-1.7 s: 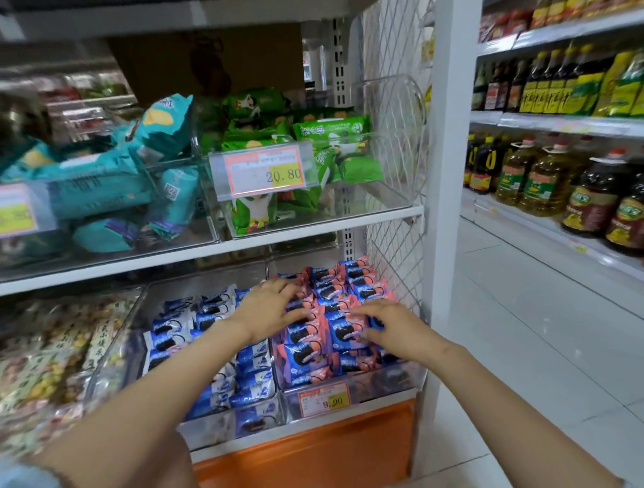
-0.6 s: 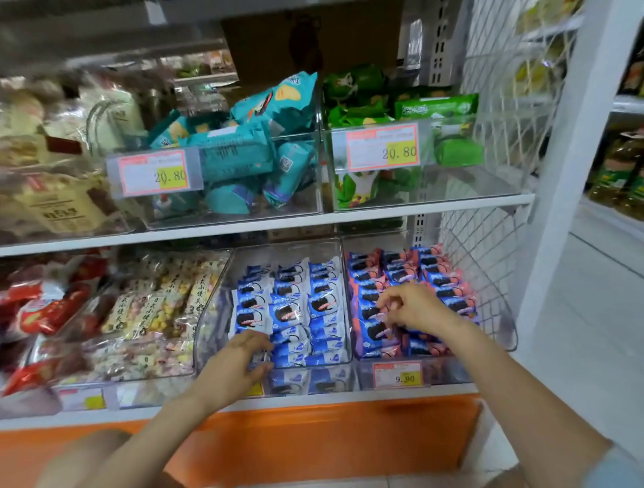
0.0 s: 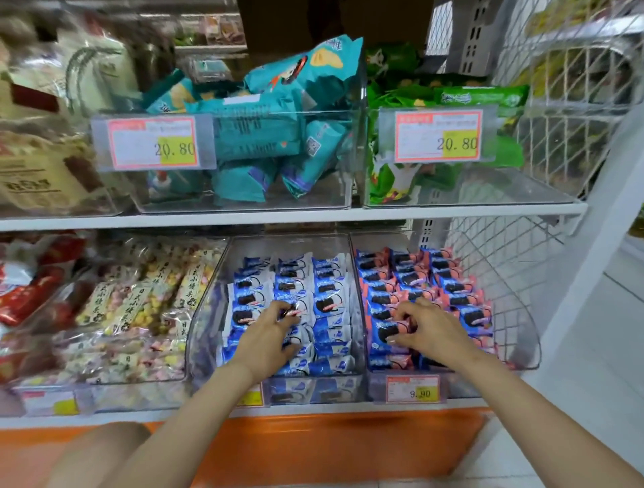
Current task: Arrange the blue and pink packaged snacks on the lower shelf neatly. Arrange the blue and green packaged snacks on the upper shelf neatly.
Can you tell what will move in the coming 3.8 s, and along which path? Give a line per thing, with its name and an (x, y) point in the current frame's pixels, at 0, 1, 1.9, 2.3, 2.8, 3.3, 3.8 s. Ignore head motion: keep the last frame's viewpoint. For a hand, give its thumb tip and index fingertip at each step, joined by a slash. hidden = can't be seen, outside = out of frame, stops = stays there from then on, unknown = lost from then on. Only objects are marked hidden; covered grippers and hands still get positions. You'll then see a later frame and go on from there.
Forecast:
teal snack packet: (310, 70) (310, 70) (310, 70) (314, 76) (320, 21) outside (305, 34)
teal snack packet: hidden (272, 69) (272, 69) (272, 69) (277, 82) (269, 52) (245, 65)
left hand: (304, 339)/(300, 310) (299, 349)/(310, 342) (168, 53)/(176, 15) (231, 60)/(234, 37) (278, 97)/(274, 68) (264, 69)/(249, 25) (237, 74)/(230, 41)
right hand: (385, 337)/(394, 317) (408, 306)/(399, 298) (371, 48)/(341, 19) (328, 79)/(329, 22) (344, 15)/outside outside (314, 41)/(320, 6)

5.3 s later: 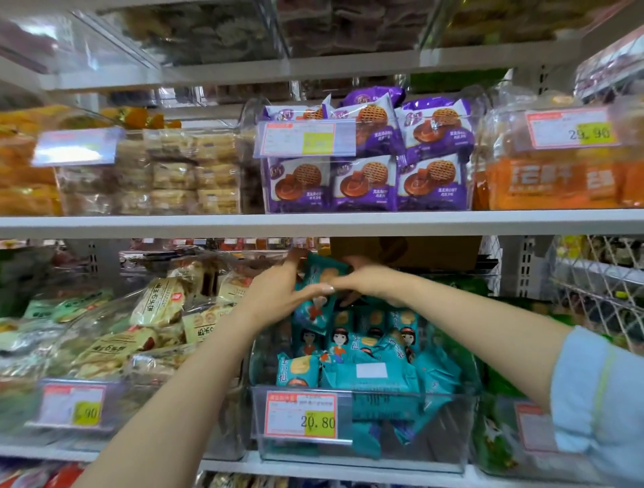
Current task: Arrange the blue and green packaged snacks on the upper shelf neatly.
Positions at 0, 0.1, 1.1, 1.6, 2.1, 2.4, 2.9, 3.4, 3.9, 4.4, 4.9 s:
teal snack packet: (319, 293) (324, 273) (306, 271) (302, 269) (301, 272) (308, 282) (316, 317) (315, 350) (307, 348) stops
teal snack packet: hidden hidden hidden hidden (322, 342) (371, 309) (380, 274) (382, 292) (370, 297) (352, 306) (344, 341)
left hand: (333, 287)/(308, 251) (336, 304)/(312, 258) (322, 292)/(292, 230) (322, 290)/(289, 232) (318, 281)/(288, 232) (325, 300)/(301, 236) (322, 325)/(324, 272) (320, 352)/(328, 303) (315, 337)/(314, 305) (357, 313)/(353, 266) (340, 347)/(349, 308)
right hand: (318, 287)/(319, 270) (324, 275)/(321, 268) (337, 343)/(324, 333) (318, 363)/(297, 359) (340, 342)/(318, 328) (387, 326)/(361, 299) (375, 290)/(374, 249) (371, 309)/(374, 270) (353, 308)/(363, 289) (357, 304)/(359, 281) (388, 314)/(381, 307)

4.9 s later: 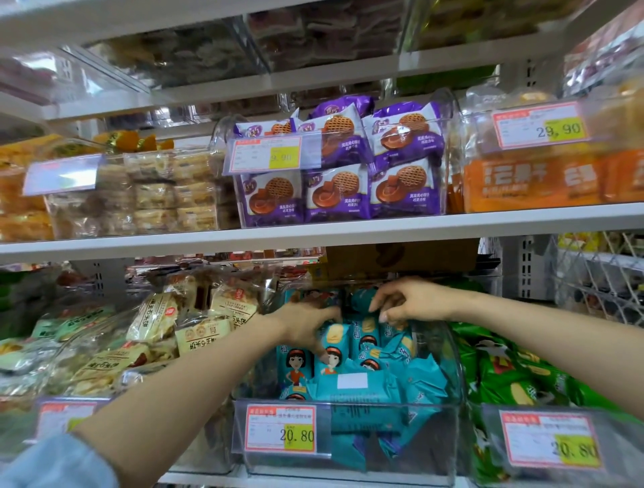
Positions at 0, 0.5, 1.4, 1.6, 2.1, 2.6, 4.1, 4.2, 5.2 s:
teal snack packet: (370, 362) (370, 362) (364, 356) (365, 353) (371, 345) stops
left hand: (331, 356)/(341, 316) (362, 337)/(365, 317) (368, 358)/(366, 341) (368, 354)/(365, 333) (374, 342)/(363, 313) (372, 343)/(371, 307) (384, 330)/(378, 296) (381, 315)/(373, 284) (361, 349)/(364, 334)
right hand: (378, 321)/(371, 314) (380, 311)/(372, 306) (408, 354)/(381, 345) (401, 353)/(387, 342) (402, 340)/(405, 331) (400, 320)/(406, 309) (395, 309)/(392, 306) (396, 300)/(393, 298) (389, 322)/(370, 301)

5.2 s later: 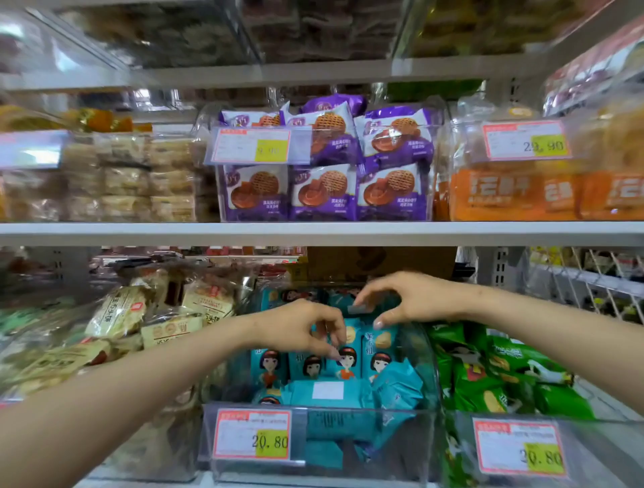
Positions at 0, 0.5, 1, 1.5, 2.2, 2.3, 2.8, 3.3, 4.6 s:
teal snack packet: (392, 400) (391, 409) (390, 378) (369, 329) (383, 337) (386, 344) (384, 386) (385, 396) (385, 396)
teal snack packet: (328, 407) (328, 407) (328, 407) (328, 407) (328, 407) (328, 407) (328, 407) (328, 407) (355, 336)
left hand: (339, 354)/(343, 339) (347, 374)/(355, 366) (357, 370)/(363, 359) (381, 338)/(374, 309) (327, 379)/(344, 363) (323, 378)/(343, 365) (344, 378)/(350, 366) (319, 351)/(330, 342) (353, 340)/(350, 316)
right hand: (368, 327)/(350, 305) (400, 394)/(373, 366) (387, 358)/(371, 339) (357, 294)/(370, 302) (376, 325)/(374, 309) (377, 332)/(373, 316) (374, 369)/(391, 346) (349, 384)/(339, 381) (353, 298)/(348, 284)

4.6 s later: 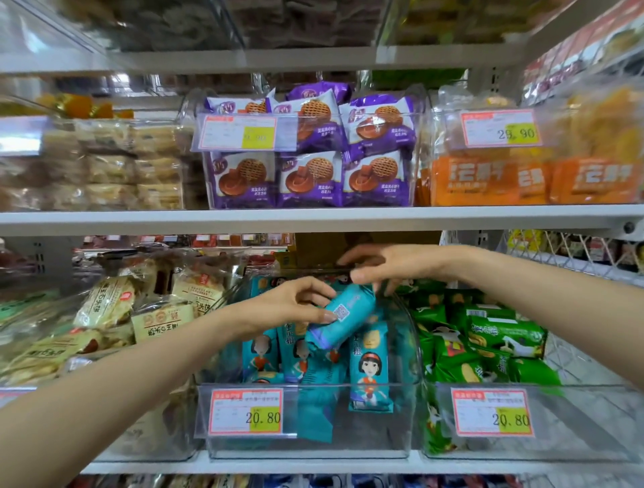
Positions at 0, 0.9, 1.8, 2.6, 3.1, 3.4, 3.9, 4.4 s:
teal snack packet: (342, 316) (374, 348) (377, 393) stops
teal snack packet: (318, 402) (317, 404) (312, 360) (325, 364) stops
left hand: (340, 321)/(338, 298) (336, 375)/(322, 351) (306, 368)/(336, 326) (318, 354)/(345, 318) (323, 351)/(344, 313) (320, 349)/(329, 311) (294, 330)/(312, 300) (290, 332)/(296, 306)
right hand: (340, 281)/(335, 268) (363, 337)/(359, 327) (367, 374)/(362, 344) (370, 375)/(362, 344) (372, 381)/(373, 350) (371, 379)/(372, 351) (372, 379)/(368, 347) (372, 381)/(357, 340)

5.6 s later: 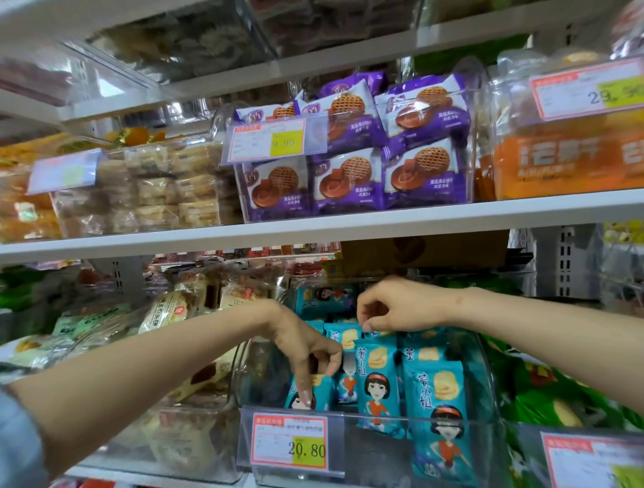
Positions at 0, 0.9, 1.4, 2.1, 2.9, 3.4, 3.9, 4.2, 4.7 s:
teal snack packet: hidden (391, 296) (389, 288) (345, 336) (339, 355) (338, 374) (342, 385) stops
teal snack packet: (308, 395) (298, 379) (301, 380) (295, 383) stops
left hand: (305, 396)/(330, 375) (301, 377)/(317, 342) (324, 359)/(328, 335) (304, 368)/(309, 344) (338, 351)/(342, 301) (341, 380)/(352, 320) (345, 388)/(361, 326) (346, 305)/(341, 277) (322, 302)/(329, 268)
right hand: (358, 327)/(356, 327) (400, 304)/(399, 278) (399, 301)/(394, 270) (369, 338)/(338, 303) (354, 351)/(337, 316) (372, 392)/(366, 343) (377, 388)/(373, 337) (371, 361)/(382, 332) (385, 309)/(386, 305)

